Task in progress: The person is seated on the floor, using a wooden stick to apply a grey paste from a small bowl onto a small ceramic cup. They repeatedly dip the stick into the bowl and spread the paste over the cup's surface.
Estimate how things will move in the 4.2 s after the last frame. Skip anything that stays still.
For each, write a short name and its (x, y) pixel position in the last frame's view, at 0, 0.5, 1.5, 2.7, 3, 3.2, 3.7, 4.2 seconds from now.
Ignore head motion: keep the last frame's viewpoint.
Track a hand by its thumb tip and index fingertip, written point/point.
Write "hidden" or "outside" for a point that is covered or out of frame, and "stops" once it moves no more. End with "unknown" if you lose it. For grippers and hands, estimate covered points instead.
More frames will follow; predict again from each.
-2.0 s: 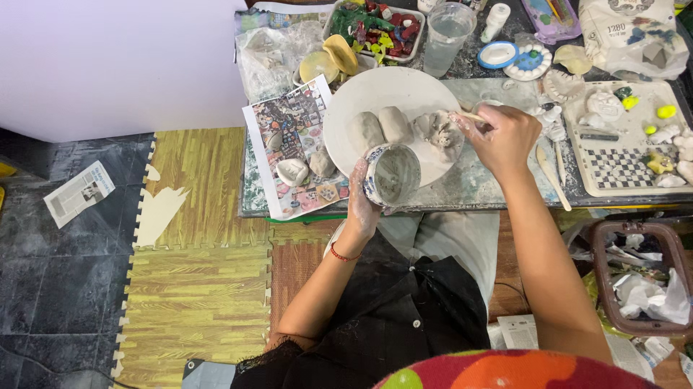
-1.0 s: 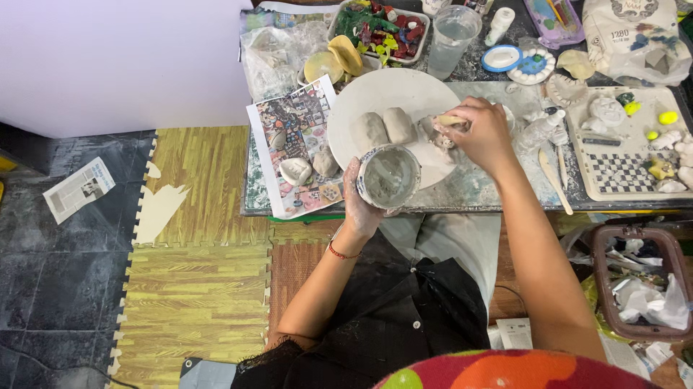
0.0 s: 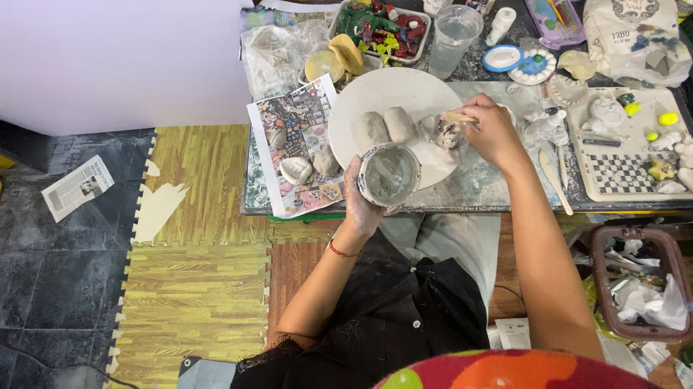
blue and white ceramic cup: (389, 174) (391, 174) (389, 174) (392, 178) (397, 185) (400, 187) (399, 184) (414, 187)
wooden sculpting stick: (460, 118) (467, 114) (455, 112) (463, 118) (466, 122) (475, 119) (474, 119) (556, 175)
left hand: (351, 161)/(380, 151) (354, 161)/(386, 154) (353, 159)/(385, 152) (354, 157)/(401, 156) (359, 163)/(402, 161) (363, 164)/(404, 159) (362, 166)/(396, 158) (397, 200)/(406, 151)
right hand: (459, 126)/(455, 114) (463, 124)/(459, 109) (445, 123)/(450, 115) (453, 122)/(457, 116) (465, 124)/(451, 105) (463, 125)/(454, 111) (472, 119)/(464, 92) (556, 152)/(527, 161)

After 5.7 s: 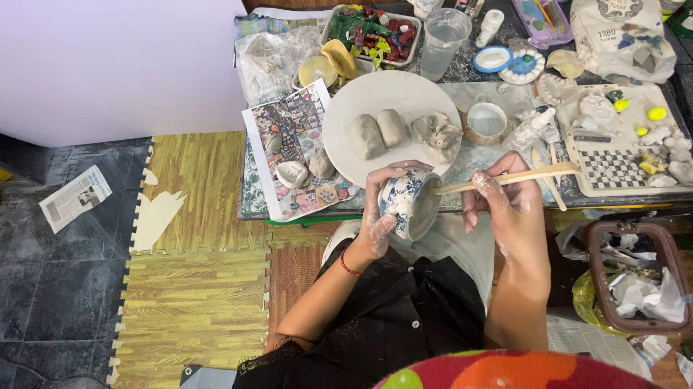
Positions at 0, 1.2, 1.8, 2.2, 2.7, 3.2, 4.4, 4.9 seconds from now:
blue and white ceramic cup: (409, 203) (416, 205) (418, 200) (416, 197) (417, 188) (413, 176) (393, 169) (394, 169)
wooden sculpting stick: (507, 178) (500, 204) (486, 220) (482, 226) (519, 208) (489, 205) (475, 120) (482, 122)
left hand: (395, 216)/(403, 172) (407, 207)/(418, 172) (406, 202)/(419, 169) (409, 196)/(420, 166) (406, 189)/(410, 157) (416, 191)/(397, 153) (387, 174)/(373, 146) (383, 170)/(376, 146)
right hand: (478, 175)/(488, 180) (459, 201)/(469, 190) (448, 215)/(457, 200) (455, 229)/(451, 215) (492, 200)/(488, 190) (438, 185)/(470, 191) (448, 120)/(462, 112) (459, 109)/(458, 109)

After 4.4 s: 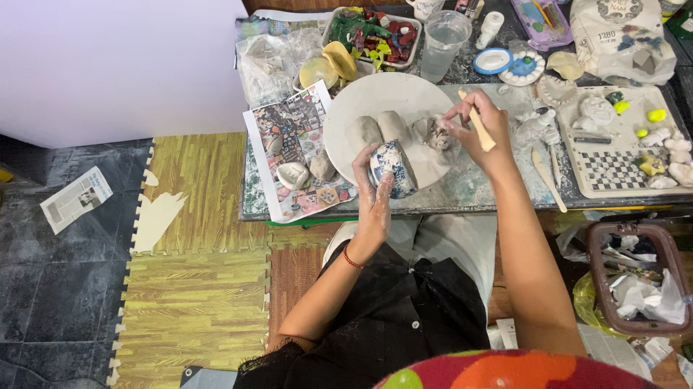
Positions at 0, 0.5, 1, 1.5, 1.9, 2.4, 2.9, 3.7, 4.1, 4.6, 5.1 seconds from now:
blue and white ceramic cup: (394, 170) (395, 169) (412, 189) (427, 213) (430, 209) (427, 207) (421, 212) (413, 212) (407, 215) (402, 210) (404, 207)
wooden sculpting stick: (476, 121) (483, 123) (519, 180) (484, 216) (497, 220) (493, 229) (482, 257) (478, 261) (462, 260) (482, 237) (463, 261)
left hand: (389, 174)/(375, 146) (385, 170)/(377, 146) (373, 167)/(409, 168) (406, 172)/(445, 193) (406, 177)/(439, 179) (413, 183)/(434, 179) (413, 209)/(424, 178) (413, 217)/(427, 184) (404, 219)/(420, 187) (380, 211)/(411, 177) (389, 206)/(413, 173)
right hand: (449, 121)/(464, 113) (461, 110)/(460, 110) (486, 180)/(480, 174) (476, 212)/(447, 210) (483, 212)/(457, 202) (463, 225)/(466, 218) (453, 246)/(455, 246) (445, 246)/(449, 238) (430, 249)/(437, 244) (459, 223)/(461, 220) (437, 255)/(449, 248)

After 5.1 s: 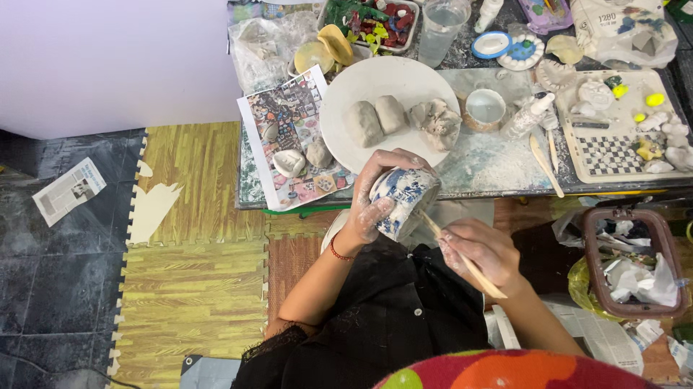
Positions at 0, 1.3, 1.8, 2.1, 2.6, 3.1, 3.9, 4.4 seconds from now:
blue and white ceramic cup: (404, 202) (400, 209) (399, 211) (405, 193) (424, 194) (422, 190) (420, 200) (410, 191)
wooden sculpting stick: (463, 256) (452, 278) (473, 239) (486, 261) (509, 209) (495, 175) (468, 213) (488, 228)
left hand: (389, 202)/(413, 167) (387, 220)/(407, 177) (395, 241)/(401, 189) (364, 164)/(419, 158) (389, 169)/(429, 158) (390, 171)/(422, 155) (399, 171)/(432, 179) (382, 151)/(431, 176)
right hand: (438, 250)/(450, 242) (431, 264)/(439, 256) (468, 225)/(461, 237) (471, 243)/(484, 237) (476, 192)/(493, 195) (460, 165)/(477, 169) (433, 206)/(436, 192) (458, 211)/(468, 213)

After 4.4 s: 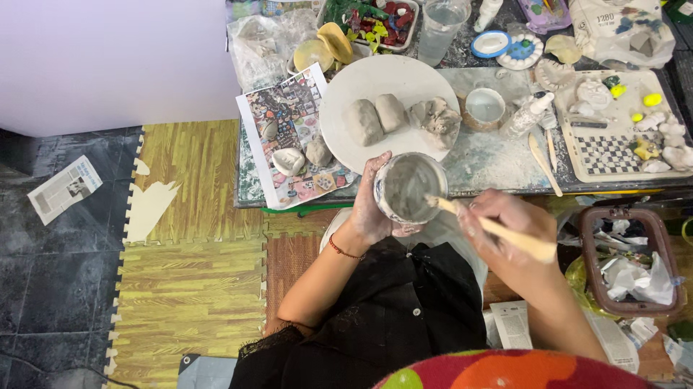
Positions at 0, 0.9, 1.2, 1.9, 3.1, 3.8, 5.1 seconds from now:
blue and white ceramic cup: (410, 189) (417, 211) (425, 204) (428, 214) (432, 226) (435, 226) (428, 224)
wooden sculpting stick: (489, 226) (430, 213) (480, 225) (448, 263) (474, 260) (478, 263) (468, 262)
left hand: (382, 150)/(432, 174) (409, 165)/(440, 187) (403, 167)/(450, 184) (412, 181)/(453, 198) (418, 183)/(465, 208) stops
right hand: (459, 209)/(469, 211) (429, 216)/(416, 202) (449, 219)/(457, 211) (432, 257)/(429, 246) (445, 252)/(456, 240) (447, 249)/(464, 241) (434, 244)/(448, 238)

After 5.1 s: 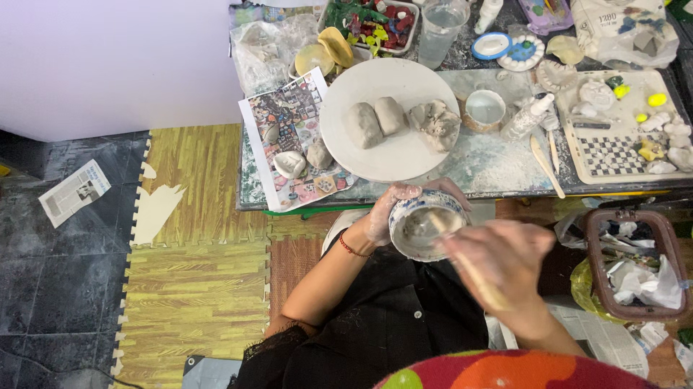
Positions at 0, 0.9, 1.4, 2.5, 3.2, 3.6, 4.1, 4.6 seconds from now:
wooden sculpting stick: (467, 263) (458, 269) (465, 272) (485, 268) (484, 262) (471, 265) (471, 261) (465, 266)
left hand: (417, 189)/(462, 205) (432, 192)/(470, 211) (428, 190)/(464, 215) stops
right hand: (433, 244)/(446, 239) (461, 271)/(433, 253) (438, 267)/(445, 250) (446, 254)/(460, 247) (448, 243)/(462, 236) (440, 241)/(449, 236) (439, 250)/(450, 239) (433, 251)/(443, 240)

